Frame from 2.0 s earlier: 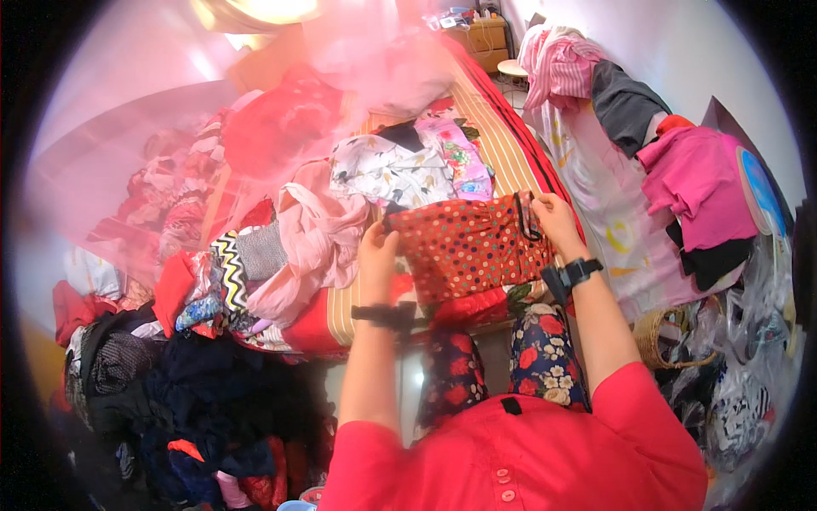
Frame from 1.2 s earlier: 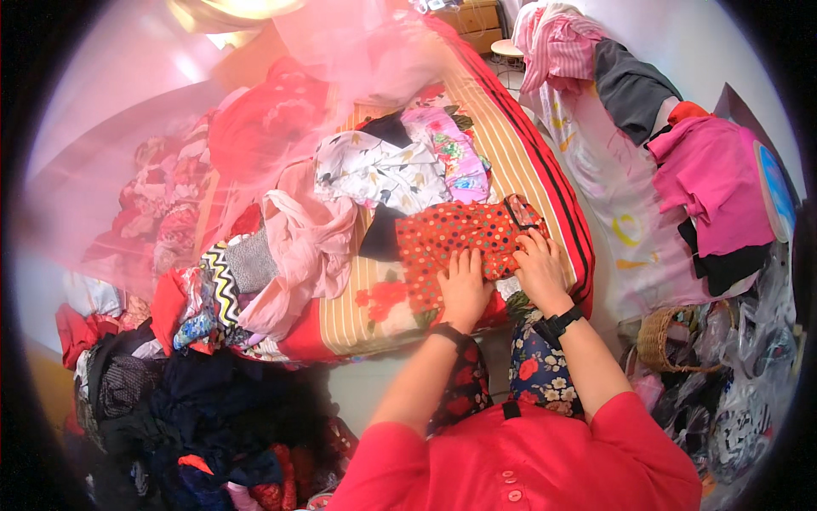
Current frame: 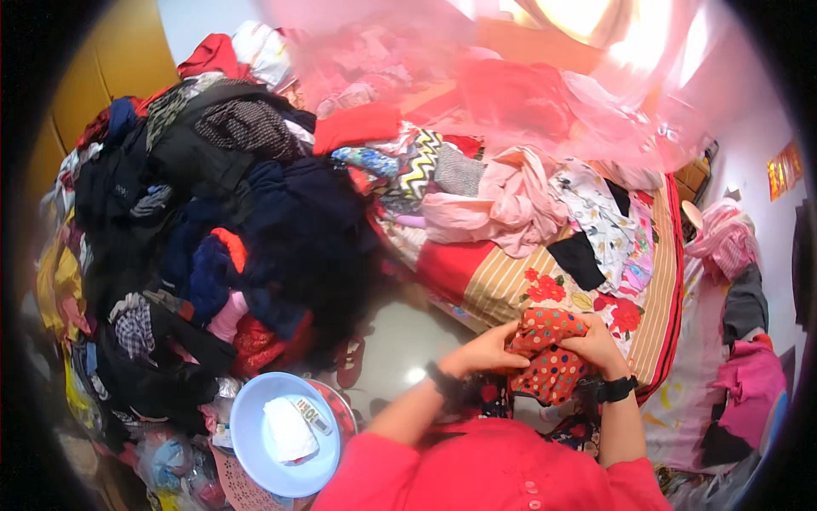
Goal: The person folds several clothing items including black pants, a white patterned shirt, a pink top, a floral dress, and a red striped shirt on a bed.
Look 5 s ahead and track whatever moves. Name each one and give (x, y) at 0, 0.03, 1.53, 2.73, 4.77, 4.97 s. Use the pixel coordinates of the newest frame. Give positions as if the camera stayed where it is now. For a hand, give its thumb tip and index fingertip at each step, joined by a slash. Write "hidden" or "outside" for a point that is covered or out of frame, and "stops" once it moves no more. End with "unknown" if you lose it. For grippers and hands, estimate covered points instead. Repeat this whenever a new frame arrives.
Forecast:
orange polka-dot garment: (549, 350) (545, 349) (548, 295) (531, 325) (341, 135) (341, 135)
plain red garment: (357, 126) (357, 126) (393, 111) (569, 277) (627, 324) (663, 328)
left hand: (525, 356)/(537, 325) (520, 357)/(531, 331) (379, 91)/(379, 85) (515, 328)/(523, 326) (632, 324)/(635, 303) (646, 333)/(648, 310)
right hand: (560, 341)/(556, 326) (557, 339)/(552, 324) (565, 302)/(566, 301) (558, 320)/(549, 312) (639, 358)/(638, 343) (668, 330)/(677, 317)

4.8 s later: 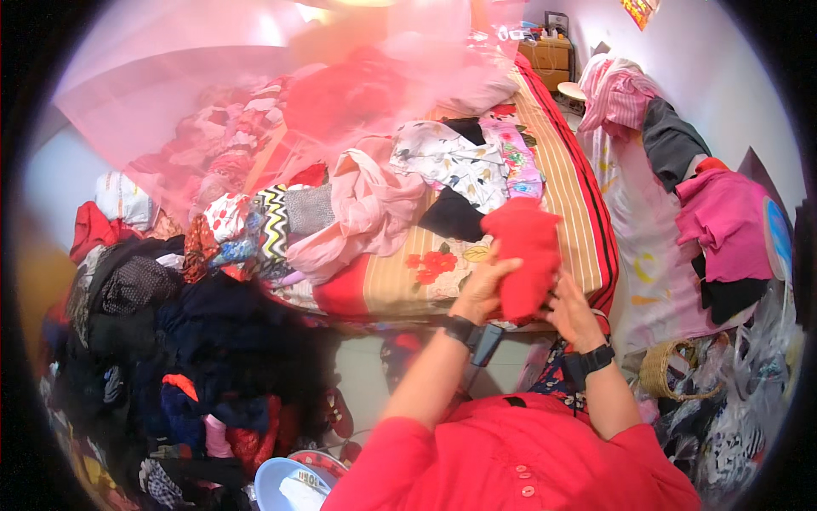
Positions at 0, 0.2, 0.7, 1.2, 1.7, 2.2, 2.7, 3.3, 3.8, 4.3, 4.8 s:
plain red garment: (525, 253) (569, 231) (569, 228) (568, 232) (588, 291) (577, 166) (490, 109) stops
white leaf-patterned shirt: (453, 162) (453, 162) (453, 162) (453, 162) (453, 162) (453, 162) (446, 167) (478, 199) (481, 213) (557, 233) (552, 226)
black pants: (453, 215) (453, 215) (453, 215) (453, 215) (453, 215) (453, 215) (453, 215) (453, 215) (453, 215) (453, 215) (455, 168)
left hand: (518, 258)/(515, 232) (543, 255)/(536, 227) (445, 270)/(434, 250) (446, 276)/(437, 259) (445, 267)/(430, 249) (428, 259)/(415, 243) unknown
right hand: (556, 279)/(551, 262) (571, 233)/(577, 212) (560, 252)/(580, 228) (563, 258)/(569, 242) (603, 276)/(596, 258) (568, 136)/(564, 128) (477, 161)/(480, 143) (595, 282)/(591, 276) (483, 224)/(486, 205) (574, 204)/(578, 198) (454, 226)/(452, 214)

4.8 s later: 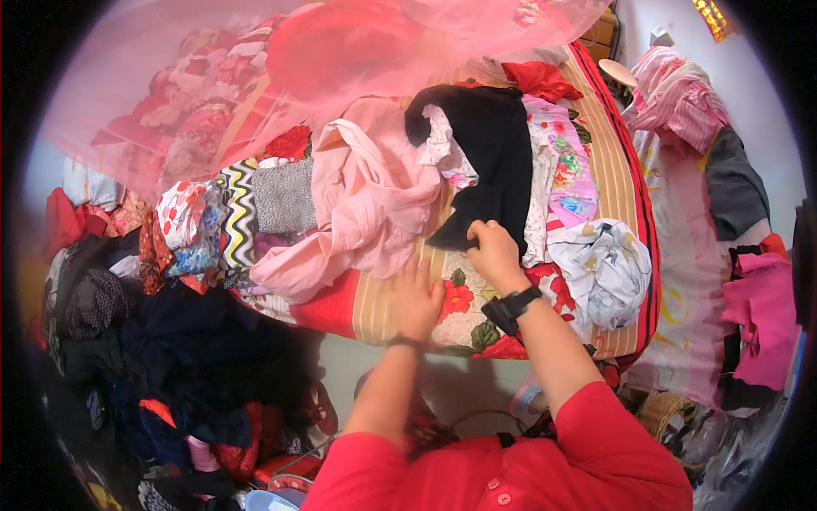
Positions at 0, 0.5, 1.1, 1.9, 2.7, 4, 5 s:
black pants: (492, 164) (524, 310) (518, 313) (505, 432) (495, 437) (602, 488) hidden
left hand: (440, 277)/(425, 256) (437, 279)/(428, 263) (508, 336)/(528, 328) (488, 476)/(508, 435) (486, 471)/(497, 443) (573, 464)/(581, 434) unknown
right hand: (478, 243)/(478, 227) (594, 425)/(605, 408) (563, 456)/(565, 451) (551, 442)/(549, 446) (553, 452)/(559, 457) outside/(665, 493) unknown

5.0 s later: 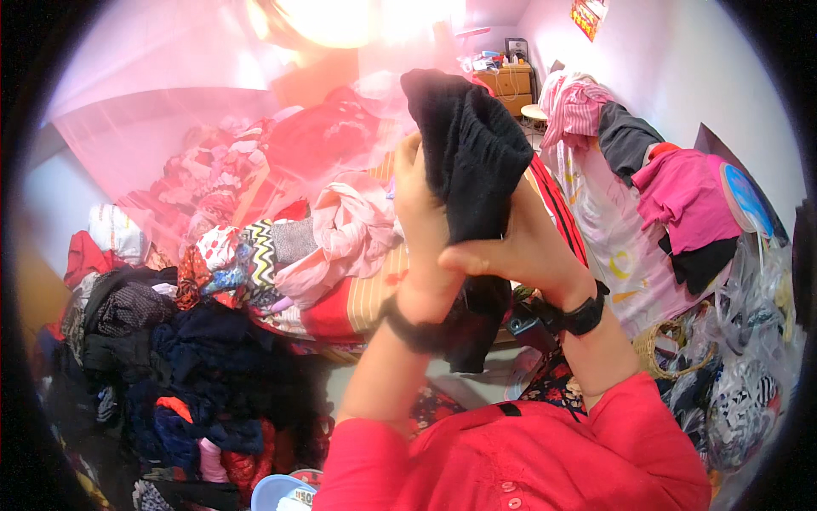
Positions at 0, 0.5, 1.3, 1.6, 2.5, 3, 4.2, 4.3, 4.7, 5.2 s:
black pants: (470, 179) (464, 187) (461, 187) (451, 190) (434, 217) (479, 199) (508, 221) (472, 233) (484, 369) (456, 368)
left hand: (477, 162)/(456, 137) (380, 88)/(382, 72) (314, 77)/(332, 78) (392, 70)/(408, 68) (396, 85)/(411, 47) (448, 265)/(455, 219) (445, 329)/(460, 303) (463, 321)/(473, 303) (488, 362)/(497, 348) (471, 365)/(479, 353)
right hand: (449, 255)/(457, 128) (508, 86)/(494, 79) (549, 31)/(535, 35) (428, 56)/(425, 57) (402, 74)/(381, 16) (419, 16)/(400, 8) (479, 11)/(466, 2) (392, 7)/outside (484, 186)/(482, 176) (506, 339)/(513, 335)

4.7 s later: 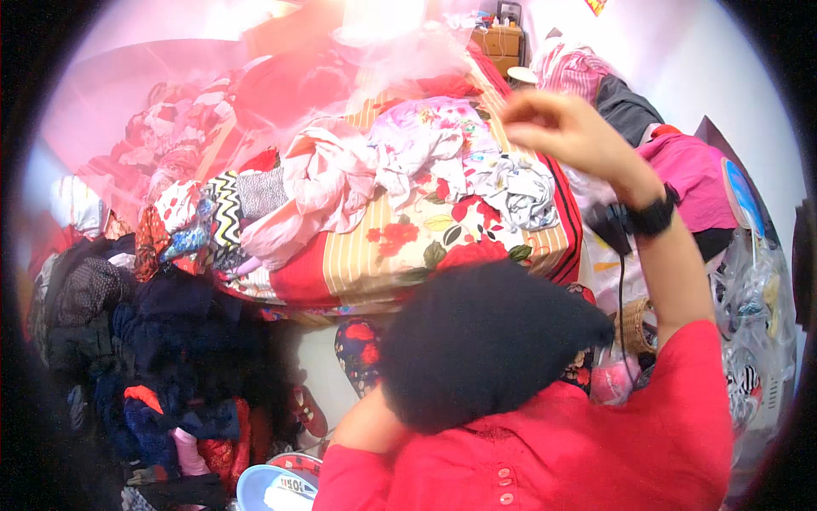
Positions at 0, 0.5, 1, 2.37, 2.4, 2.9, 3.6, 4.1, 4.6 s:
black pants: (483, 340) (450, 339) (443, 345) (455, 340) (455, 338) (454, 246) (422, 240) (416, 243) (419, 246)
left hand: (487, 332)/(495, 317) (466, 335)/(474, 322) (462, 339)/(470, 326) (465, 334)/(472, 321) (464, 334)/(470, 321) (440, 252)/(438, 235) (347, 210)/(343, 202) (352, 250)/(348, 243) (347, 246)/(343, 240)
right hand: (511, 133)/(505, 122) (517, 309)/(524, 305) (500, 309)/(503, 292) (519, 286)/(517, 287) (519, 283)/(517, 283) (527, 286)/(526, 285) (518, 281)/(519, 281) (520, 227)/(531, 226) (526, 242)/(535, 243)

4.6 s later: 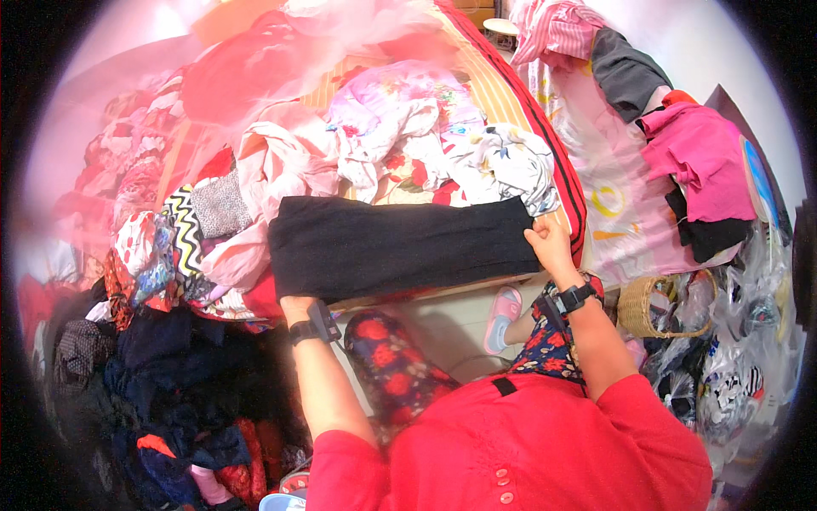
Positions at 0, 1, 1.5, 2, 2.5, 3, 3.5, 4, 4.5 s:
black pants: (400, 245) (338, 254) (358, 237) (388, 239) (412, 217) (435, 222) (437, 218) (433, 219) (426, 224)
left hand: (316, 256)/(311, 248) (266, 263)/(262, 258) (278, 249)/(275, 244) (323, 252)/(319, 247) (406, 186)/(393, 177) (491, 235)/(488, 225) (414, 253)/(419, 244) (426, 222)/(406, 197) (406, 230)/(371, 224)
right hand: (524, 227)/(535, 226) (442, 228)/(446, 217) (466, 190)/(458, 185) (413, 241)/(404, 223) (446, 270)/(441, 257) (528, 266)/(526, 263) (465, 233)/(464, 209) (460, 231)/(463, 202) (371, 187)/(379, 161)

